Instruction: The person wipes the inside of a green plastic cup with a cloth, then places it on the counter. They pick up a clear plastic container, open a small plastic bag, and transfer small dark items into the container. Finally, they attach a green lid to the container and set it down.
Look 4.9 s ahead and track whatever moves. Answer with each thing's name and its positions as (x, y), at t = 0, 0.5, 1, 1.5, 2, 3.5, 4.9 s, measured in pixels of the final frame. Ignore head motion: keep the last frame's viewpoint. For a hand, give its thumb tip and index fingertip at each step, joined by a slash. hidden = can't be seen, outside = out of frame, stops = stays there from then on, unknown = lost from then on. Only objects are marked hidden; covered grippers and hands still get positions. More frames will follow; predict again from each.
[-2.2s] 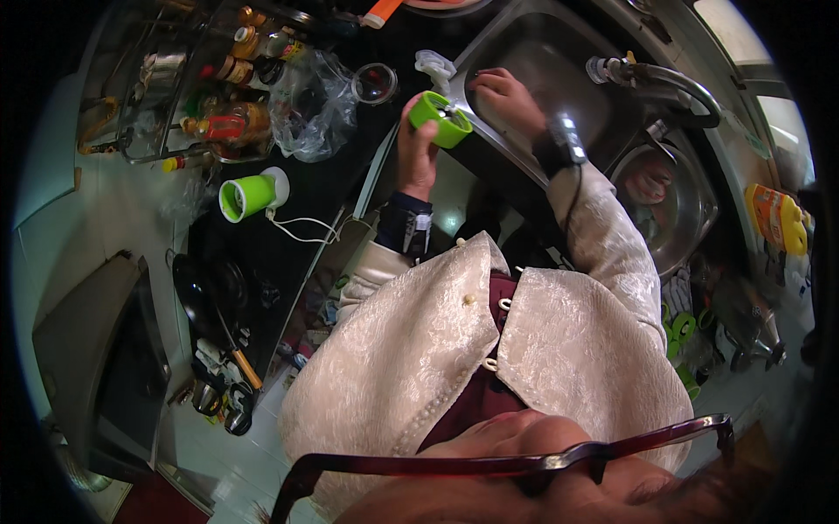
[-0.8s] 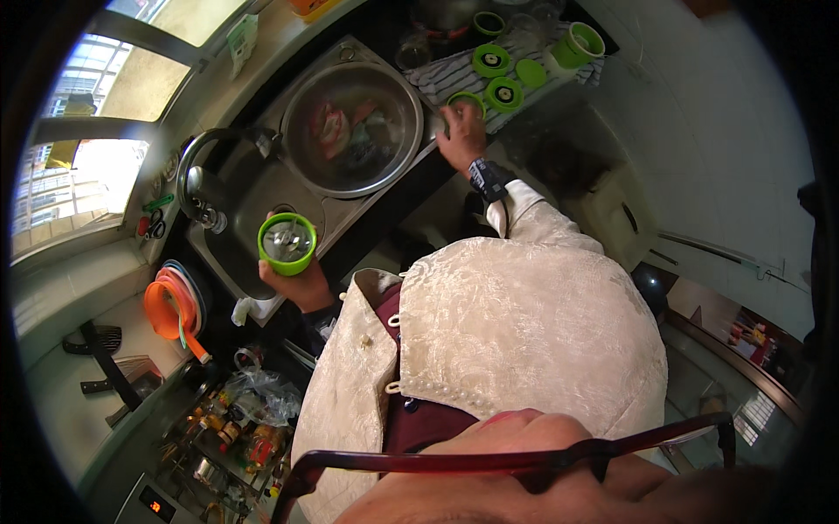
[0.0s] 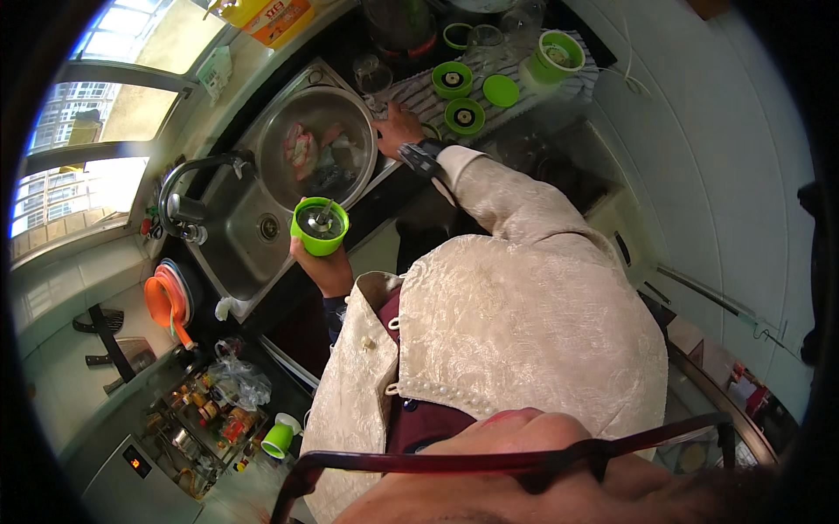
green blender blade lid: (320, 225) (346, 164) (382, 141) (369, 145) (386, 121) (385, 119) (379, 149)
striped cloth: (419, 97) (429, 94) (413, 99) (404, 111) (407, 99) (408, 102) (396, 116)
left hand: (299, 230)/(303, 204) (336, 168)/(332, 142) (355, 134)/(373, 131) (351, 135)/(362, 124) (389, 127)/(370, 102) (398, 131)/(370, 94) (375, 139)/(371, 129)
right hand: (381, 134)/(377, 117) (420, 103)/(423, 99) (411, 118)/(407, 112) (389, 130)/(381, 135) (389, 119)/(378, 119) (403, 96)/(380, 109) (397, 124)/(389, 126)

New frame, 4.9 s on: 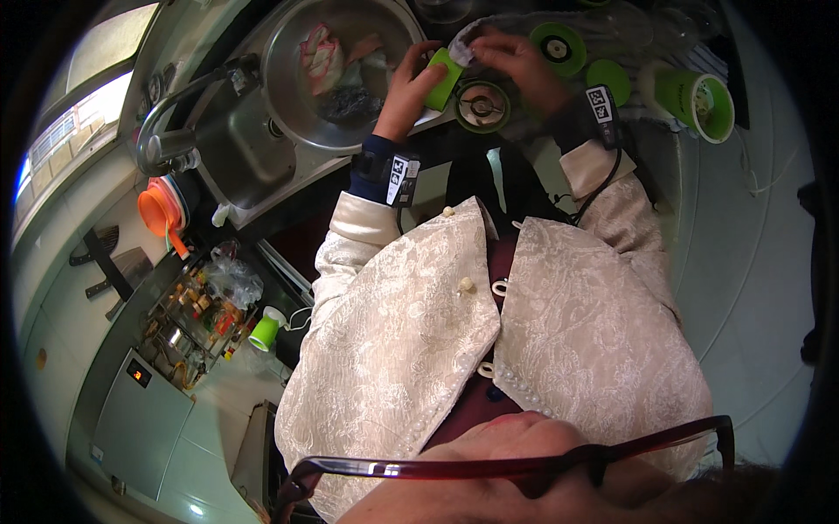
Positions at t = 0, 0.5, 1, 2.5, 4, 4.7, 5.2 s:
green blender blade lid: (440, 79) (423, 53) (424, 46) (447, 44) (471, 65) (462, 75) (455, 77)
clear plastic blender cup: hidden hidden hidden hidden (225, 235) (248, 191) (269, 221)
striped cloth: (482, 38) (484, 30) (482, 28) (499, 25) (609, 134) stops
left hand: (439, 68)/(440, 44) (397, 55)/(400, 18) (447, 63)/(397, 26) (454, 60)/(428, 32) (345, 140)/(277, 155) (269, 174)/(233, 192) (301, 221)/(230, 190)
right hand: (479, 52)/(466, 45) (476, 50)/(460, 38) (471, 58)/(463, 43) (457, 65)/(452, 55) (492, 34)/(446, 59) (484, 42)/(439, 67) (482, 36)/(429, 66)

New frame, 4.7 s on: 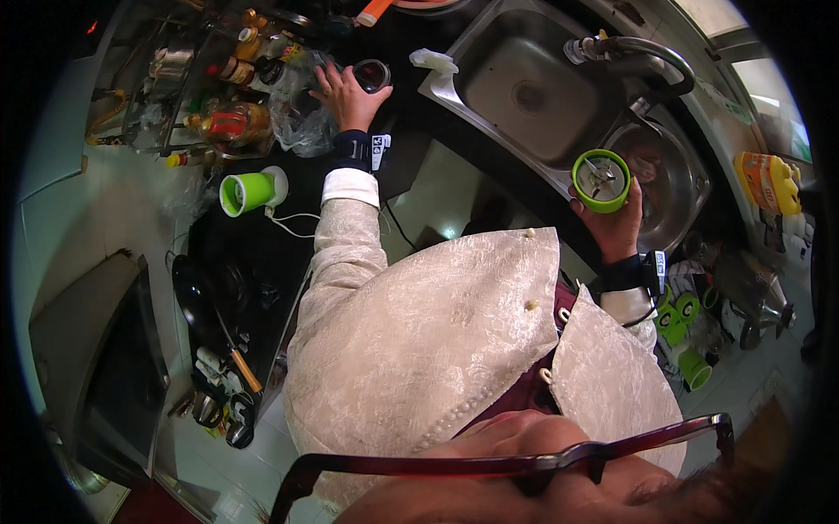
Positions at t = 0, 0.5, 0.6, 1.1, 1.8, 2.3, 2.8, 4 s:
green blender blade lid: (600, 181) (601, 177) (605, 177) (649, 178) (654, 178) (638, 177) (622, 178) (642, 188)
clear plastic blender cup: (371, 77) (470, 103) (503, 117) (597, 159) (621, 196) (616, 189) (609, 175) (620, 176)
left hand: (387, 88)/(351, 66) (455, 135)/(415, 54) (464, 156)/(440, 54) (569, 199)/(574, 113) (571, 230)/(602, 144) (586, 217)/(605, 147) (598, 208)/(609, 153) (617, 218)/(638, 142)
right hand: (634, 178)/(595, 162) (640, 175)/(597, 155) (643, 176)/(600, 153) (686, 201)/(657, 135) (695, 183)/(652, 141) (655, 196)/(650, 142) (614, 207)/(629, 141) (639, 209)/(652, 145)

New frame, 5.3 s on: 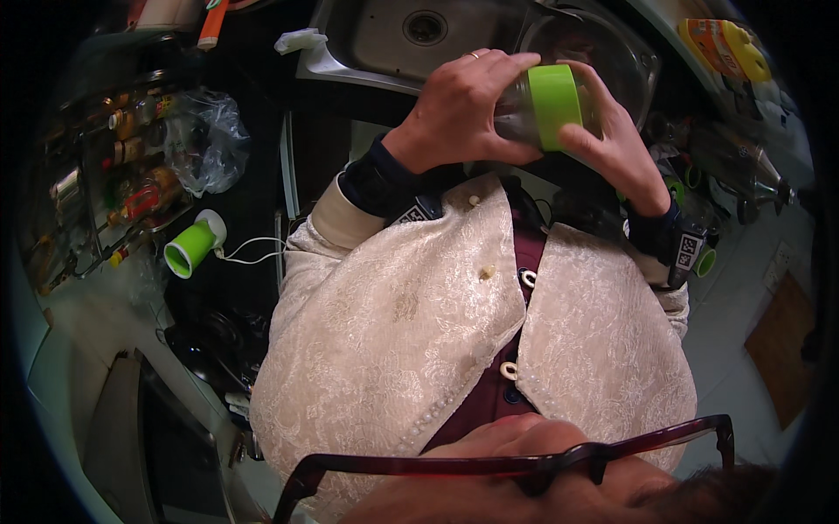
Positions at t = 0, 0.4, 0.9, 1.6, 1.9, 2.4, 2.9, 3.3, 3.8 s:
green blender blade lid: (554, 107) (569, 117) (568, 122) (571, 120) (573, 118) (565, 107) (565, 111) stops
clear plastic blender cup: (514, 110) (518, 114) (523, 122) (529, 124) (531, 123) (521, 112) stops
left hand: (531, 143)/(542, 59) (536, 162)/(538, 79) (541, 160)/(549, 76) (543, 155)/(555, 74) (540, 148)/(556, 73) (539, 138)/(543, 65) (540, 142)/(547, 68) (538, 142)/(544, 64) (541, 143)/(554, 66)
right hand: (549, 135)/(558, 67) (561, 165)/(569, 66) (558, 167)/(566, 71) (573, 163)/(568, 75) (568, 145)/(568, 74) (570, 130)/(566, 63) (564, 150)/(569, 63) (563, 141)/(569, 63) (593, 103)/(578, 71)

